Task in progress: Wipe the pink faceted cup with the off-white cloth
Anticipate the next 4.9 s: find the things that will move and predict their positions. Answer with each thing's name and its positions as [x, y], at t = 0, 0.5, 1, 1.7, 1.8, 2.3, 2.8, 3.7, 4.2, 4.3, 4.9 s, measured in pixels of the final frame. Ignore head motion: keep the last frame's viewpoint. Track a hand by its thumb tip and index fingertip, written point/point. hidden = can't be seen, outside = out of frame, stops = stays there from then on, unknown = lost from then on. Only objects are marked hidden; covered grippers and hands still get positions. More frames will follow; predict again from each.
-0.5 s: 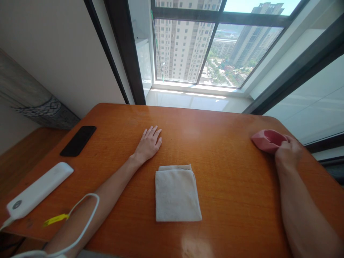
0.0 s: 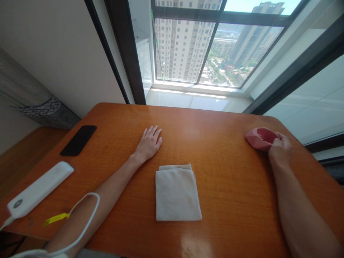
pink faceted cup: [261, 139] [254, 138] [238, 136] [186, 147] [178, 151] [176, 153] stops
right hand: [275, 140]/[272, 133] [267, 137]/[265, 131] [250, 134]/[246, 127] [193, 145]/[194, 131] [183, 153]/[189, 133] [180, 156]/[183, 136] [201, 143]/[201, 134] [200, 143]/[200, 135] [200, 143]/[200, 135] [200, 144]/[199, 135] [186, 179]/[191, 174]

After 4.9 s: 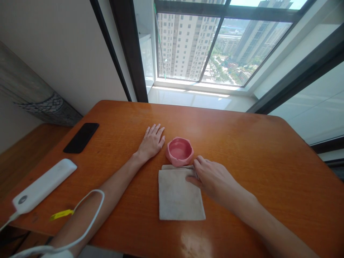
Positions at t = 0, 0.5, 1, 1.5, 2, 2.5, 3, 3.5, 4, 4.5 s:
pink faceted cup: [180, 152] [180, 152] [180, 152] [180, 152] [180, 152] [185, 145] [183, 149] [178, 151] [178, 153] [180, 153]
off-white cloth: [181, 194] [184, 200] [247, 126] [177, 159] [174, 161] [181, 157] [198, 149] [189, 164] [190, 164] [194, 160]
left hand: [163, 137]/[163, 128] [163, 137]/[164, 128] [163, 137]/[164, 128] [163, 137]/[164, 128] [163, 137]/[163, 128] [164, 136]/[166, 128] [185, 167]/[192, 147] [174, 167]/[180, 135] [174, 166]/[181, 135] [178, 166]/[183, 136]
right hand: [189, 178]/[194, 174] [192, 197]/[187, 194] [222, 146]/[229, 145] [185, 168]/[171, 151] [186, 167]/[176, 162] [184, 163]/[184, 160] [195, 145]/[187, 138] [181, 171]/[186, 174] [183, 166]/[184, 164] [187, 164]/[183, 150]

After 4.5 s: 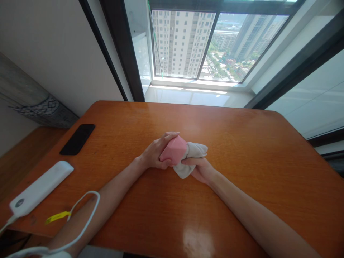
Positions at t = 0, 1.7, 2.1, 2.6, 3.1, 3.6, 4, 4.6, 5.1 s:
pink faceted cup: [174, 151] [178, 152] [184, 150] [182, 153] [180, 153] [181, 151] [183, 151] [182, 154] [182, 154]
off-white cloth: [190, 158] [193, 156] [196, 155] stops
left hand: [173, 164]/[178, 134] [194, 242]/outside [175, 172]/[180, 149] [176, 168]/[183, 147] [181, 171]/[180, 129] [176, 164]/[177, 128] [179, 168]/[181, 145] [180, 163]/[184, 146] [178, 169]/[180, 140]
right hand: [182, 162]/[178, 148] [184, 159]/[183, 150] [189, 155]/[186, 146] [188, 155]/[185, 148] [186, 156]/[183, 149] [187, 155]/[184, 148] [190, 152]/[188, 148] [187, 154]/[186, 150] [186, 155]/[184, 150]

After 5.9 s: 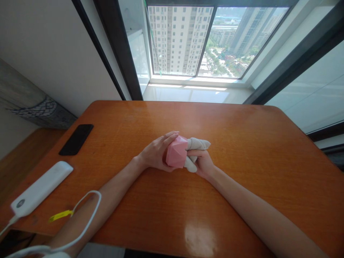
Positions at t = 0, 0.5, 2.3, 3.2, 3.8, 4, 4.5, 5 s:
off-white cloth: [196, 151] [195, 151] hidden [198, 143] [199, 145] [199, 145] [199, 147] [198, 148]
left hand: [177, 168]/[178, 135] [177, 167]/[177, 130] [176, 175]/[176, 133] [178, 160]/[183, 142] [178, 159]/[182, 141] [177, 159]/[181, 141] [178, 164]/[180, 137] [179, 169]/[177, 132]

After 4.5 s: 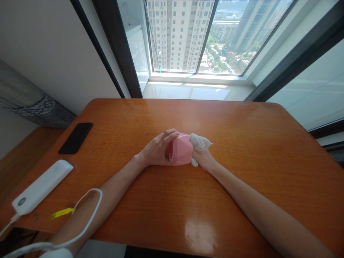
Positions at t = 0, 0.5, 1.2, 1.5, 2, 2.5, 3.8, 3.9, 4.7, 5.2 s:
off-white cloth: [199, 145] [199, 146] [192, 157] [194, 156] [201, 142] [198, 145] [199, 155] [203, 149] [201, 148] [192, 156]
left hand: [178, 162]/[180, 135] [179, 167]/[177, 130] [177, 170]/[181, 137] [177, 170]/[179, 128] [179, 167]/[178, 132] [179, 165]/[180, 135] [176, 172]/[179, 129] [178, 169]/[180, 129] [179, 167]/[180, 133] [175, 172]/[177, 131]
right hand: [182, 148]/[184, 148] [179, 150]/[182, 146] [176, 165]/[180, 162] [178, 160]/[183, 158] [185, 140]/[186, 143] [181, 144]/[186, 148] [181, 154]/[184, 154] [185, 147]/[186, 147] [184, 146]/[182, 143] [177, 160]/[179, 160]

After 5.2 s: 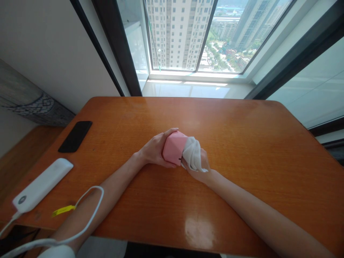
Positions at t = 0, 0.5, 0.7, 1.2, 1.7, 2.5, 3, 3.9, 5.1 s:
pink faceted cup: [175, 148] [180, 146] [182, 145] [180, 147] [172, 150] [183, 146] [181, 147] [177, 144] [176, 145]
off-white cloth: [192, 154] [199, 152] [203, 143] [200, 145] [191, 156] [202, 140] [200, 141] [198, 142] [197, 143]
left hand: [175, 169]/[177, 129] [176, 171]/[178, 127] [179, 167]/[179, 131] [179, 168]/[179, 132] [174, 170]/[177, 130] [178, 163]/[180, 131] [179, 163]/[180, 131] [180, 161]/[178, 130] [175, 163]/[180, 133]
right hand: [177, 158]/[179, 157] [182, 152]/[184, 151] [187, 142]/[186, 143] [184, 144]/[182, 143] [179, 158]/[179, 162] [188, 141]/[188, 140] [185, 142]/[186, 141] [183, 146]/[185, 142] [182, 145]/[182, 139]

